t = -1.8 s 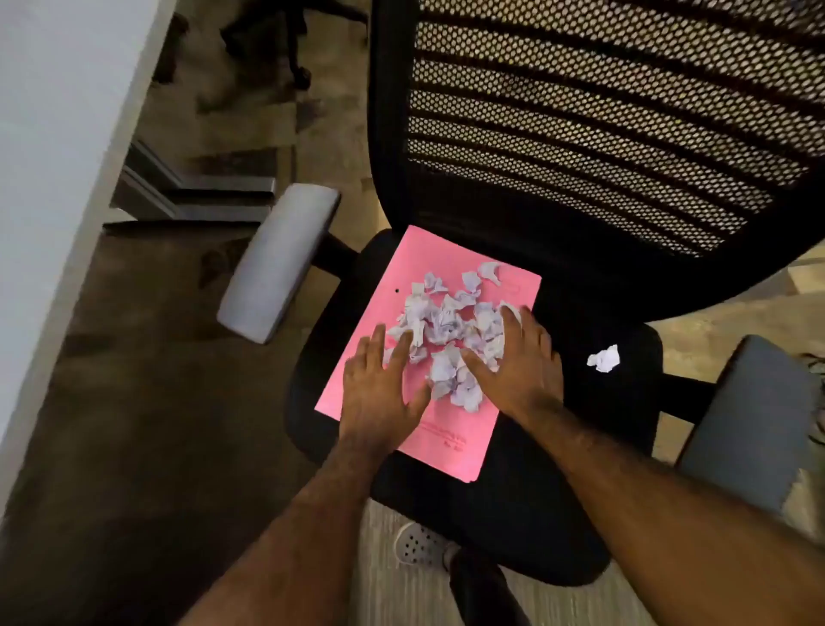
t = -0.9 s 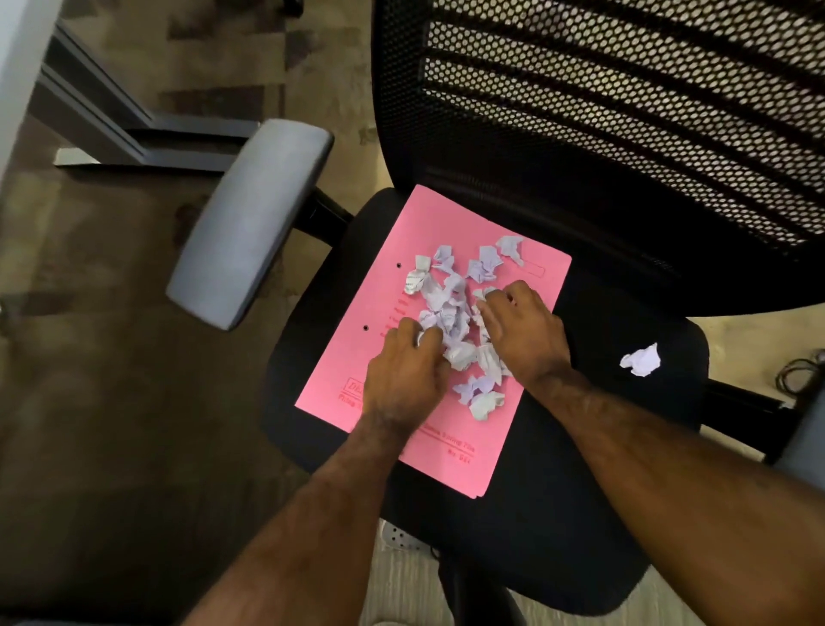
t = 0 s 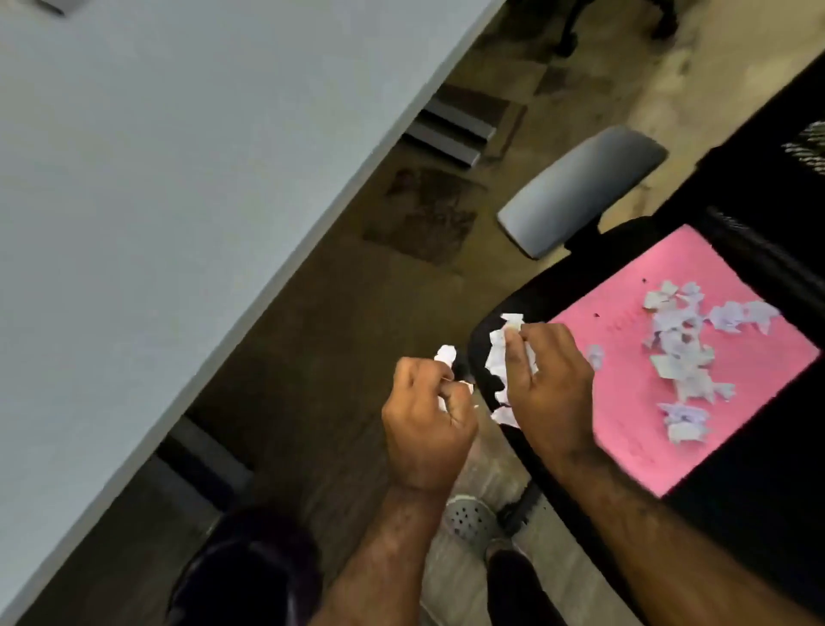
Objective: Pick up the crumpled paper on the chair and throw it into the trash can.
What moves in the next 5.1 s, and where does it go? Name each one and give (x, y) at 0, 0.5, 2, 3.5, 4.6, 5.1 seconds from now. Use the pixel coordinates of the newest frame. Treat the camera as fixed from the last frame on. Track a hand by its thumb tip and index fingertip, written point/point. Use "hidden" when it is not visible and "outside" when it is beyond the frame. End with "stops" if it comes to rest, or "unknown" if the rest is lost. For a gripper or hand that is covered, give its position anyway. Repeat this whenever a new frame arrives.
handful of crumpled paper: (446, 377) outside hidden hidden hidden hidden
handful of crumpled paper: (508, 361) outside hidden hidden hidden hidden
handful of crumpled paper: (679, 355) (679, 355) (679, 355) hidden (624, 351) (597, 322)
handful of crumpled paper: (741, 315) (741, 315) (741, 315) hidden (702, 346) (720, 310)
left hand: (437, 380)/(447, 383) outside (231, 589)/(251, 614) (663, 358)/(648, 318) (647, 347)/(618, 353) (604, 296)/(590, 326)
right hand: (517, 336)/(514, 345) (182, 604)/(193, 610) (245, 552)/(275, 544) outside (690, 326)/(696, 346) (740, 273)/(730, 316)

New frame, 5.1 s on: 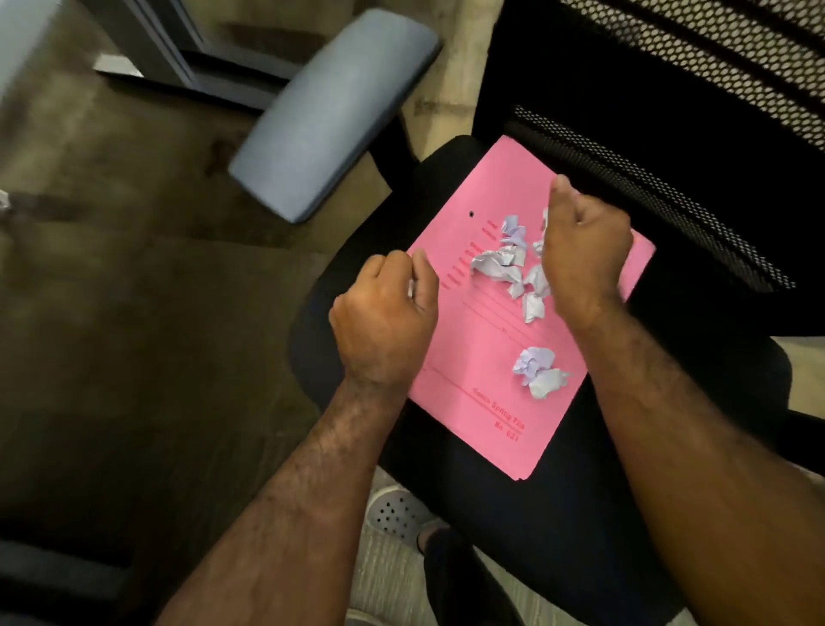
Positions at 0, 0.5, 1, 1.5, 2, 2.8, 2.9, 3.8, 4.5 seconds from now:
handful of crumpled paper: (410, 288) (76, 578) outside hidden hidden hidden hidden hidden hidden
handful of crumpled paper: (549, 232) (199, 489) outside hidden hidden hidden hidden hidden hidden
handful of crumpled paper: (505, 259) (505, 259) (505, 259) (505, 259) (505, 259) (505, 259) (505, 259) (509, 268) (466, 285)
handful of crumpled paper: (539, 372) (539, 372) (539, 372) (539, 372) (539, 372) (539, 372) (539, 372) (524, 302) (541, 287)
left hand: (411, 251)/(408, 293) (4, 585)/(45, 617) outside outside outside (199, 569)/(223, 514) (273, 511)/(281, 464) (525, 308)/(542, 229) (493, 276)/(462, 294)
right hand: (561, 179)/(561, 236) (75, 474)/(136, 520) outside outside outside (206, 536)/(244, 447) (320, 459)/(356, 389) (506, 308)/(533, 262) (532, 258)/(540, 285)

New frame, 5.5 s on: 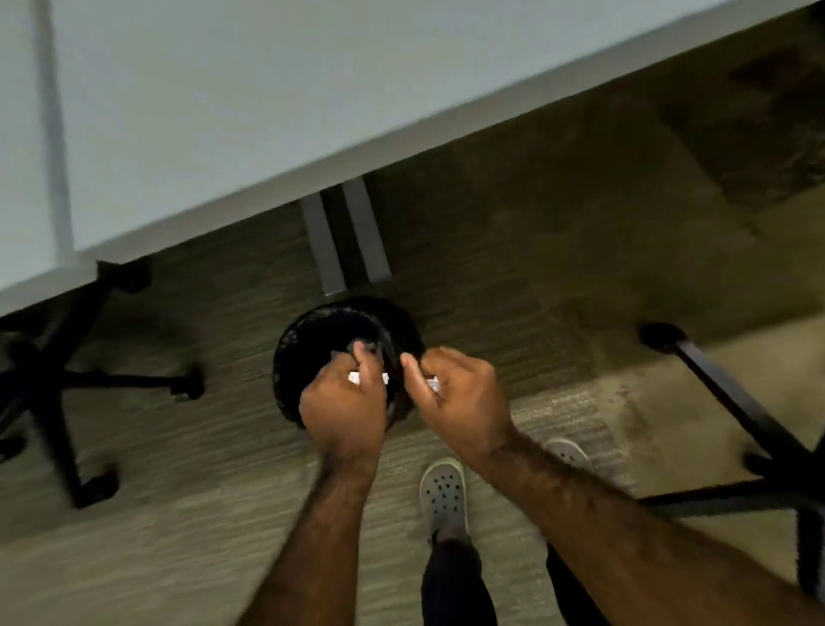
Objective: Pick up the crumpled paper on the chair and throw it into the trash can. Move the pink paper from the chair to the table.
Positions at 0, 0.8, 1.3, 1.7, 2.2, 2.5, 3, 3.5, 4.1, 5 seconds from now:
left hand: (354, 343)/(362, 378) (304, 400)/(287, 383) (412, 360)/(418, 384) (767, 381)/(763, 386) outside outside outside unknown
right hand: (411, 356)/(428, 384) (312, 395)/(327, 367) (438, 341)/(447, 336) outside/(779, 360) outside outside outside unknown

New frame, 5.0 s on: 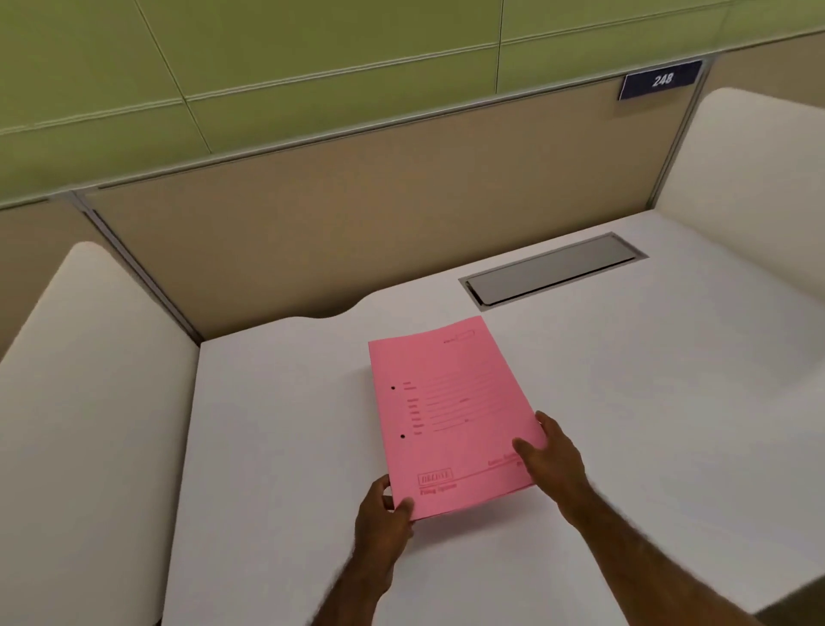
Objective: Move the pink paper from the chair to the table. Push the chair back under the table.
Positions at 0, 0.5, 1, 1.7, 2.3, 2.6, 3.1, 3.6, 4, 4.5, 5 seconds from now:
pink paper folder: (452, 412) (434, 368) (428, 335) stops
left hand: (407, 503)/(398, 480) (406, 433)/(395, 422) (431, 391)/(391, 377) (420, 412)/(379, 390) (373, 623)/(328, 559) outside outside outside unknown
right hand: (516, 439)/(534, 414) (479, 388)/(499, 364) (460, 362)/(485, 342) (462, 392)/(483, 364) (463, 607)/(501, 529) outside outside outside unknown

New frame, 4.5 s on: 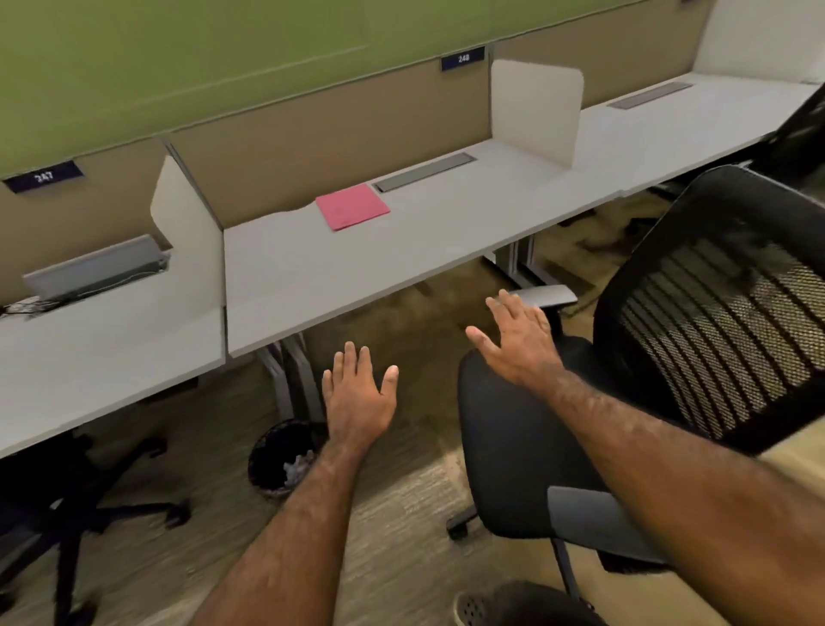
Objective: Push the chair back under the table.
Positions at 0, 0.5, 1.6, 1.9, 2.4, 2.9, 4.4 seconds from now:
black mesh office chair: (625, 394) (625, 394) (789, 354) (801, 389) (763, 478) (701, 508) (546, 424)
left hand: (390, 366)/(359, 345) (570, 327)/(535, 295) outside outside outside (671, 505)/(664, 434) (400, 325)/(359, 320)
right hand: (471, 327)/(491, 297) (716, 257)/(747, 225) outside outside outside outside (678, 256)/(673, 254)

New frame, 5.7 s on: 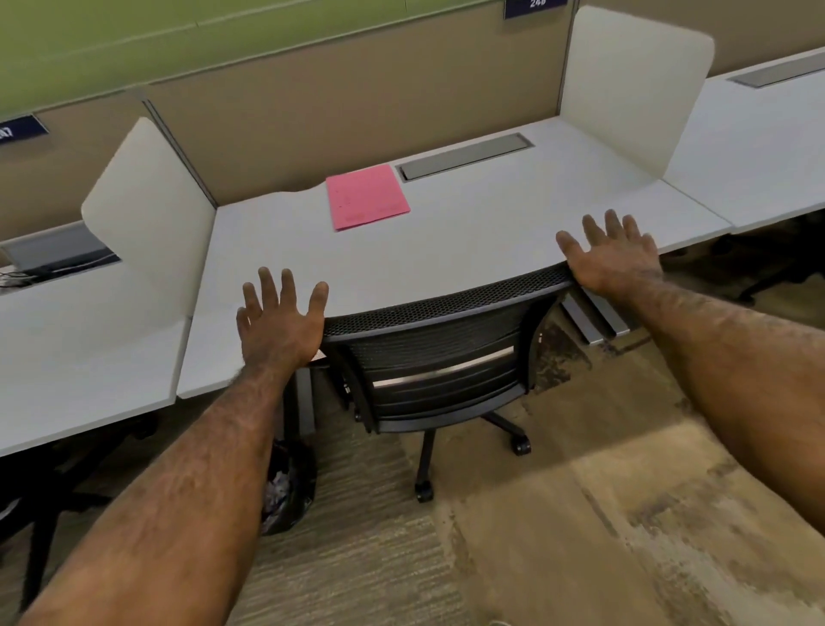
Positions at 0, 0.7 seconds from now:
black mesh office chair: (445, 361) (447, 323)
left hand: (322, 290)/(282, 271) (310, 275)/(313, 299)
right hand: (561, 236)/(588, 217) (563, 211)/(560, 230)

